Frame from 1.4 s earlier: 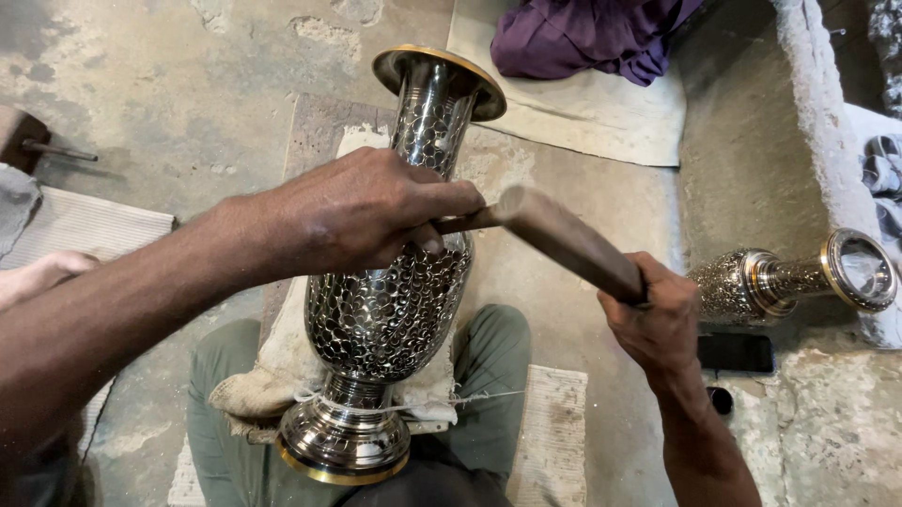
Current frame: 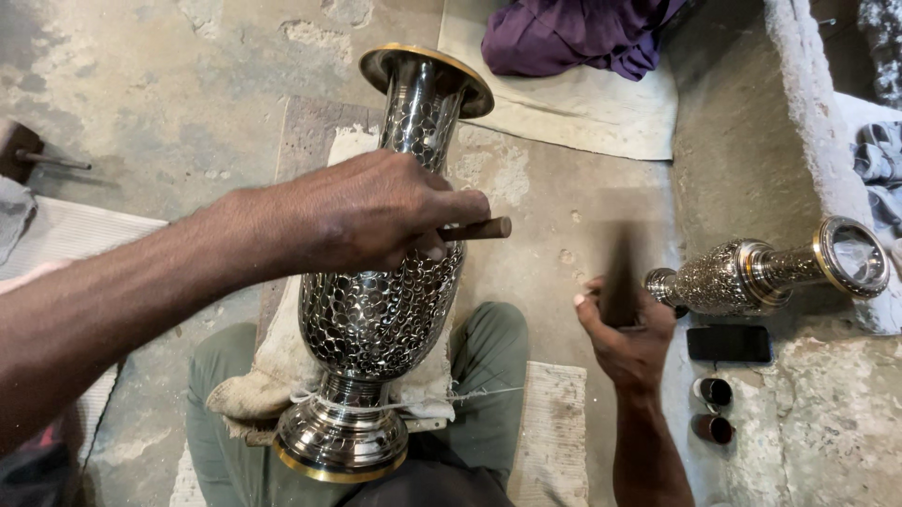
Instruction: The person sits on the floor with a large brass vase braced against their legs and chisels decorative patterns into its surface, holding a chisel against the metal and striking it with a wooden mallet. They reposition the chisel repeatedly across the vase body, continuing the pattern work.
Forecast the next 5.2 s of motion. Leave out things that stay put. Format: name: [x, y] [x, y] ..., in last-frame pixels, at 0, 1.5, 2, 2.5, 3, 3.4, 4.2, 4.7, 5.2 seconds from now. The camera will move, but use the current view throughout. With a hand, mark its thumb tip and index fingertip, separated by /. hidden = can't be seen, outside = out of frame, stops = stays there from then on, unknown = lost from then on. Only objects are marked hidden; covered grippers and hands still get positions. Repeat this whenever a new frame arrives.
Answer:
small metal chisel: [462, 232] [468, 236] [459, 203] [459, 204] [459, 201] [459, 203] [452, 198] [466, 215] [475, 227]
wooden stick mallet: [620, 275] [612, 275] [618, 253] [605, 233] [643, 215] [606, 228] [622, 207] [581, 238] [714, 250]
left hand: [445, 238]/[474, 221] [462, 242]/[479, 230] [450, 213]/[475, 190] [447, 224]/[467, 189] [450, 218]/[465, 189] [448, 221]/[466, 189] [436, 209]/[453, 190] [466, 235]/[484, 203] [461, 237]/[492, 211]
right hand: [583, 299]/[593, 288] [570, 304]/[582, 309] [581, 297]/[587, 296] [574, 277]/[583, 269] [575, 283]/[578, 275] [573, 282]/[578, 277] [584, 269]/[590, 265] [573, 289]/[580, 288] [578, 301]/[590, 289]

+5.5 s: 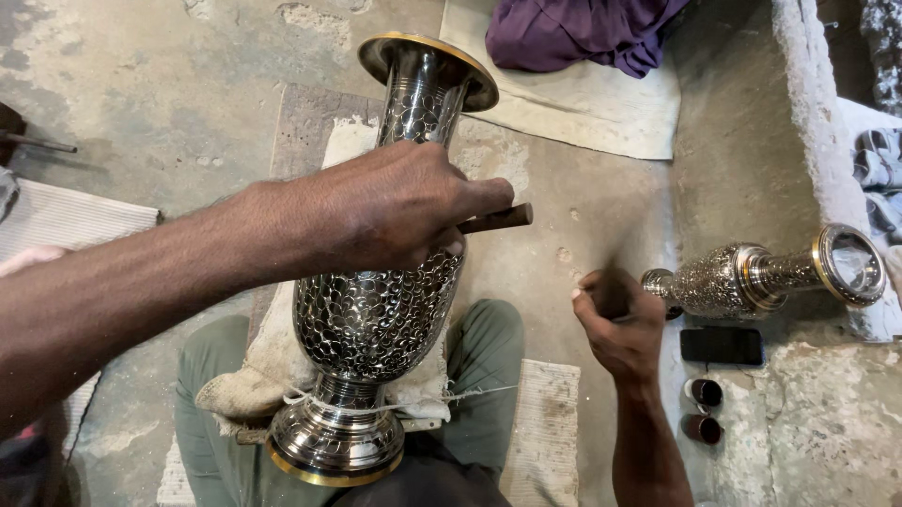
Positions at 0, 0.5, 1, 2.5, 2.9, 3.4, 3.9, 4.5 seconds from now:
small metal chisel: [476, 223] [477, 224] [479, 225] [484, 207] [482, 209] [349, 118] [390, 162] [395, 156]
wooden stick mallet: [617, 261] [609, 250] [596, 266] [617, 242] [643, 245] [598, 335] [659, 175] [522, 45]
left hand: [460, 222]/[491, 204] [461, 229]/[488, 211] [466, 235]/[502, 212] [471, 228]/[491, 197] [474, 220]/[491, 198] [357, 165]/[350, 122] [401, 194]/[397, 134] [401, 183]/[399, 119]
right hand: [577, 295]/[582, 285] [568, 291]/[579, 293] [567, 292]/[576, 291] [568, 298]/[577, 295] [568, 291]/[577, 286] [524, 320]/[535, 313] [556, 283]/[581, 246] [602, 180]/[633, 160]

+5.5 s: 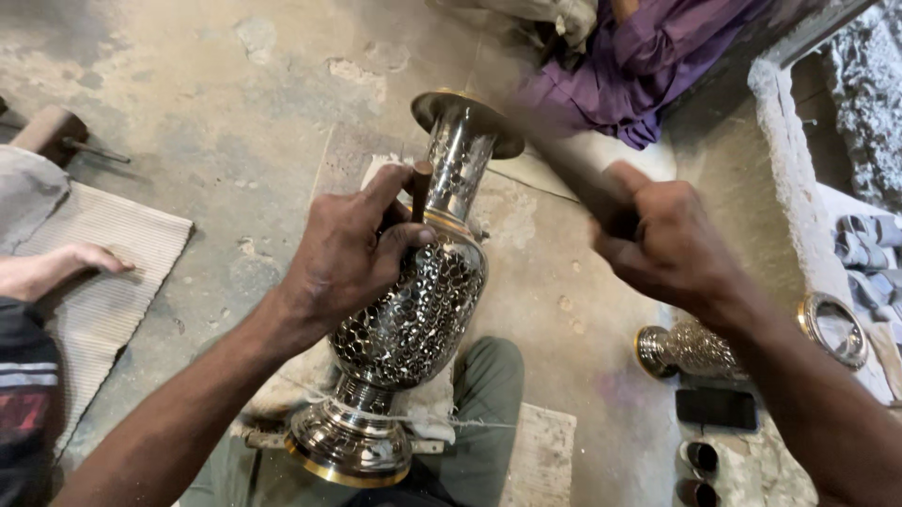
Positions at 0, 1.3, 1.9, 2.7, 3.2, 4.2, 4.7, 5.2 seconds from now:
small metal chisel: [419, 200] [427, 216] [426, 222] [428, 222] [431, 225] [444, 247] [444, 257] [453, 255]
wooden stick mallet: [557, 152] [491, 171] [517, 141] [574, 133] [494, 187] [535, 238] [710, 211] [654, 254]
left hand: [426, 229]/[422, 167] [432, 241]/[432, 194] [421, 247]/[440, 196] [426, 244]/[439, 206] [426, 248]/[446, 202] [439, 262]/[459, 239] [435, 271]/[475, 241] [435, 271]/[480, 238]
right hand: [595, 220]/[598, 180] [593, 229]/[585, 189] [592, 236]/[599, 187] [582, 253]/[588, 202] [585, 253]/[588, 201] [610, 292]/[611, 258] [629, 299]/[645, 286] [634, 296]/[651, 270]

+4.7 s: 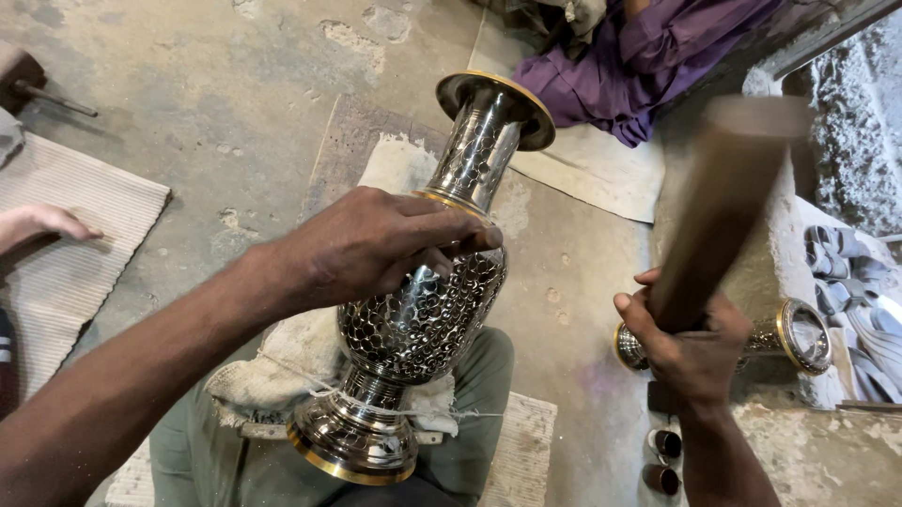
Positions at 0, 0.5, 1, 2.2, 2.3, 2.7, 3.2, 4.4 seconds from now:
small metal chisel: [458, 246] [466, 245] [470, 248] [472, 254] [468, 248] [465, 241] [459, 235] [479, 242]
wooden stick mallet: [716, 218] [657, 256] [707, 234] [595, 267] [612, 264] [593, 271] [799, 210] [643, 260]
right hand: [629, 299]/[644, 287] [634, 296]/[652, 271] [629, 295]/[641, 278] [643, 292]/[663, 279] [646, 290]/[659, 279] [642, 292]/[658, 281] [642, 271]/[660, 267] [645, 286]/[657, 279]

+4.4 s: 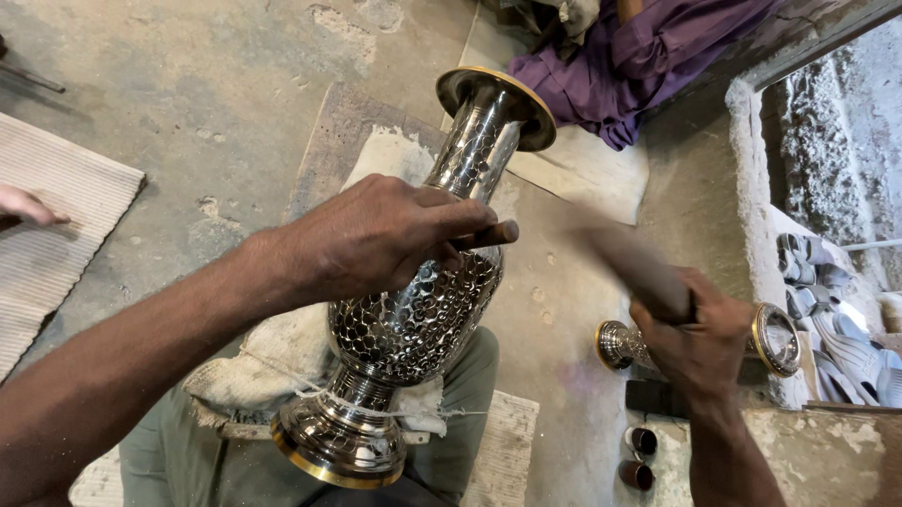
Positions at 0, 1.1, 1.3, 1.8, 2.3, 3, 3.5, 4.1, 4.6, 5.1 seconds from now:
small metal chisel: [472, 239] [489, 295] [491, 308] [488, 305] [494, 307] [497, 314] [497, 314] [487, 309] [471, 275] [323, 140]
wooden stick mallet: [630, 263] [724, 381] [686, 373] [724, 420] [584, 351] [666, 364] [591, 346] [634, 374] [617, 334] [580, 316]
left hand: [451, 247]/[491, 230] [464, 276]/[510, 280] [462, 298]/[519, 295] [464, 307]/[512, 289] [474, 292]/[517, 289] [470, 309]/[529, 298] [472, 306]/[524, 299] [458, 303]/[507, 297] [426, 266]/[496, 270] [344, 151]/[335, 120]
right hand: [631, 289]/[642, 282] [566, 365]/[581, 356] [558, 373]/[575, 366] [570, 372]/[582, 363] [576, 362]/[588, 361] [572, 370]/[584, 363] [565, 370]/[583, 363] [581, 374]/[600, 366] [586, 366]/[603, 363] [498, 376]/[499, 356]

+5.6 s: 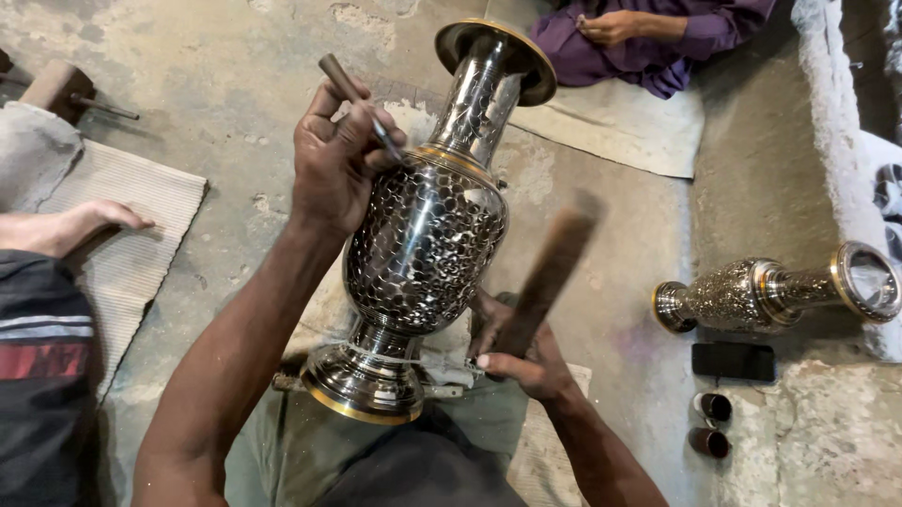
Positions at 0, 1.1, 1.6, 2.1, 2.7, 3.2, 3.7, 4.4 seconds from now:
small metal chisel: [362, 108] [391, 234] [386, 234] [385, 237] [388, 238] [386, 245] [349, 239] [355, 291]
wooden stick mallet: [543, 286] [525, 126] [512, 169] [414, 168] [403, 147] [409, 189] [412, 180] [389, 241]
left hand: [360, 100]/[363, 87] [403, 260]/[396, 196] [400, 255]/[394, 212] [396, 254]/[390, 203] [400, 259]/[402, 216] [396, 261]/[400, 217] [381, 254]/[370, 234] [397, 282]/[375, 258]
right hand: [484, 361]/[483, 348] [570, 232]/[591, 209] [560, 206]/[560, 179] [561, 211]/[566, 181] [546, 210]/[556, 198] [559, 208]/[566, 188] [558, 212]/[574, 193] [575, 196]/[582, 174]

